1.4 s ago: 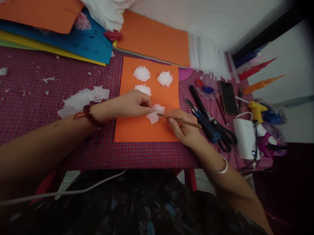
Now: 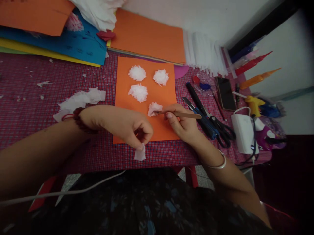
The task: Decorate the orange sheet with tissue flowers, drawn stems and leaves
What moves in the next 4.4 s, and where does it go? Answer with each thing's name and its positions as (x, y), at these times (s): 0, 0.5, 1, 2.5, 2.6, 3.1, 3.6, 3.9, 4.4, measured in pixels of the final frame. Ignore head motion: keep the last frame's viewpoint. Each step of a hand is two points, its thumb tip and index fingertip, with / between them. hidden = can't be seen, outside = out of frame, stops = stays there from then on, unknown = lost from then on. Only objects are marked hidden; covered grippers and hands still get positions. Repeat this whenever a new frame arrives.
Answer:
flat wooden stick: (179, 114) (185, 109) (187, 107) (180, 111) (178, 113) (185, 102) (185, 98) (182, 100) (183, 103)
pale pink tissue square: (140, 153) (141, 144) (142, 144) (155, 110) (153, 111) (154, 111) hidden hidden hidden
pale pink tissue square: hidden hidden hidden hidden hidden hidden (95, 125) (94, 126) (109, 113)
left hand: (143, 150)/(138, 150) (145, 144)/(143, 147) (149, 147)/(143, 147) (157, 108)/(151, 109) (154, 102)/(148, 103) (149, 99)/(146, 100) (117, 102)/(114, 103) (95, 132)/(96, 128) (107, 111)/(102, 116)
right hand: (168, 114)/(162, 115) (174, 108)/(170, 113) (178, 106)/(172, 113) (171, 110)/(164, 113) (168, 113)/(162, 114) (177, 98)/(172, 106) (189, 88)/(182, 99) (182, 93)/(179, 100) (177, 98)/(175, 106)

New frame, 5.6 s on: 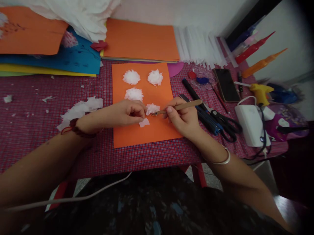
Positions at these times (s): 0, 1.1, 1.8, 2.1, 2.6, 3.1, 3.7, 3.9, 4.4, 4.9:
flat wooden stick: (178, 108) (189, 106) (177, 111) (173, 112) (185, 101) (178, 102) (179, 102) (176, 103) (173, 109) (177, 101)
pale pink tissue square: (144, 122) (154, 118) (153, 115) (151, 113) (152, 112) hidden hidden hidden hidden hidden
pale pink tissue square: hidden hidden hidden hidden hidden hidden hidden hidden (126, 118) (146, 111)
left hand: (142, 120)/(141, 123) (149, 114)/(147, 116) (148, 112)/(148, 115) (146, 109)/(147, 111) (148, 111)/(147, 113) (71, 91)/(67, 99) (83, 143)/(81, 142) (74, 142)/(76, 142) (126, 117)/(121, 121) (147, 111)/(144, 116)
right hand: (166, 107)/(164, 116) (178, 103)/(171, 112) (166, 111)/(162, 115) (162, 111)/(158, 115) (176, 98)/(172, 108) (170, 99)/(170, 107) (170, 99)/(170, 106) (170, 98)/(171, 106) (163, 108)/(162, 113) (167, 97)/(168, 105)

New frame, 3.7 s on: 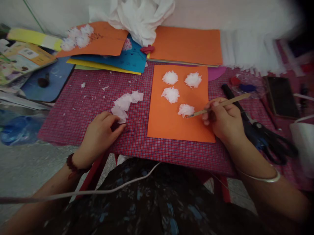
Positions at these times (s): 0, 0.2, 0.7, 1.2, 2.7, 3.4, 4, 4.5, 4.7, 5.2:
flat wooden stick: (219, 105) (215, 106) (211, 111) (216, 103) (218, 104) (226, 103) (226, 103) (217, 101) (217, 101) (232, 106)
pale pink tissue square: hidden hidden (166, 111) (180, 109) (187, 109) hidden hidden hidden hidden hidden
pale pink tissue square: hidden hidden hidden hidden (141, 96) (139, 96) (168, 94) (182, 114) (186, 121) (189, 114)
left hand: (124, 125)/(121, 125) (119, 123)/(120, 124) (166, 110)/(161, 113) (182, 109)/(177, 113) (183, 108)/(184, 108) (135, 100)/(138, 100) (171, 97)/(166, 96) unknown
right hand: (209, 101)/(207, 108) (210, 99)/(207, 108) (202, 108)/(197, 113) (208, 98)/(204, 106) (210, 99)/(205, 109) (216, 96)/(212, 105) (217, 95)/(213, 106) (213, 94)/(208, 103) (213, 93)/(207, 103) (223, 101)/(213, 112)

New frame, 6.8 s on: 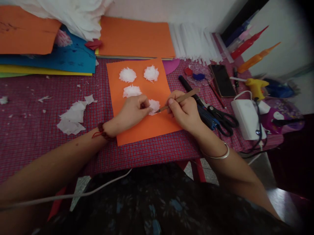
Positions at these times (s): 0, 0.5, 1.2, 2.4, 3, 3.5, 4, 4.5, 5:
flat wooden stick: (178, 101) (176, 102) (174, 104) (179, 100) (174, 108) (160, 111) (184, 99) (184, 96) (181, 98)
pale pink tissue square: (153, 111) (153, 110) (141, 115) (148, 118) (151, 113) (150, 109) hidden hidden hidden
left hand: (150, 110)/(146, 111) (151, 110)/(146, 112) (144, 114)/(141, 114) (149, 113)/(148, 116) (149, 109)/(148, 110) (145, 105)/(145, 107) (146, 132)/(146, 135) (90, 100)/(89, 105) (132, 100)/(131, 96)
right hand: (167, 98)/(166, 109) (167, 99)/(165, 108) (165, 104)/(162, 110) (169, 97)/(167, 106) (163, 107)/(161, 114) (159, 117)/(157, 120) (174, 96)/(171, 105) (174, 94)/(172, 102) (170, 95)/(169, 106)

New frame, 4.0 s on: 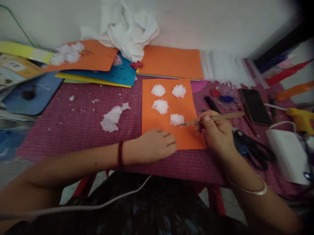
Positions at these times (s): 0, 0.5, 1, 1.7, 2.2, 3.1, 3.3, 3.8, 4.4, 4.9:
flat wooden stick: (212, 119) (212, 116) (209, 118) (204, 118) (203, 117) (202, 123) (197, 129) (218, 121) (210, 118) (212, 117)
pale pink tissue square: hidden hidden (164, 112) (161, 123) (171, 128) (175, 122) (177, 122) (178, 122) hidden hidden
left hand: (168, 142)/(167, 145) (126, 106)/(123, 109) (163, 112)/(162, 108) (164, 123)/(162, 125) (173, 128)/(170, 128) (174, 124)/(173, 122) (172, 122)/(172, 121) (168, 118)/(171, 118) (127, 115)/(129, 113) (115, 108)/(117, 111)
right hand: (202, 115)/(197, 122) (202, 113)/(198, 119) (199, 114)/(195, 123) (194, 115)/(190, 123) (196, 112)/(192, 119) (192, 119)/(188, 126) (187, 126)/(183, 129) (205, 116)/(198, 123) (198, 115)/(197, 121) (200, 114)/(197, 121)

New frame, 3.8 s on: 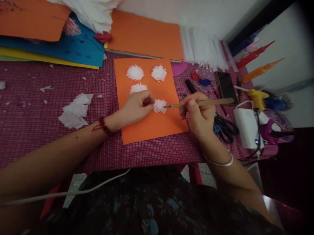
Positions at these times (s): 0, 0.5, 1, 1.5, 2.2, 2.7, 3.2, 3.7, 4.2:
flat wooden stick: (199, 104) (191, 102) (192, 101) (193, 102) (194, 101) (185, 102) (184, 99) (190, 103) (178, 114)
pale pink tissue square: hidden hidden (80, 107) (80, 110) (113, 120) (139, 117) (159, 116) (157, 111) (160, 109)
left hand: (150, 106)/(152, 106) (96, 106)/(99, 103) (79, 99)/(84, 102) (80, 104)/(73, 110) (108, 113)/(102, 115) unknown
right hand: (186, 100)/(180, 108) (180, 100)/(178, 107) (181, 99)/(178, 106) (180, 100)/(178, 107) (186, 96)/(182, 105) (178, 98)/(174, 108) (176, 95)/(172, 103) (182, 98)/(176, 109) (169, 111)/(166, 116)

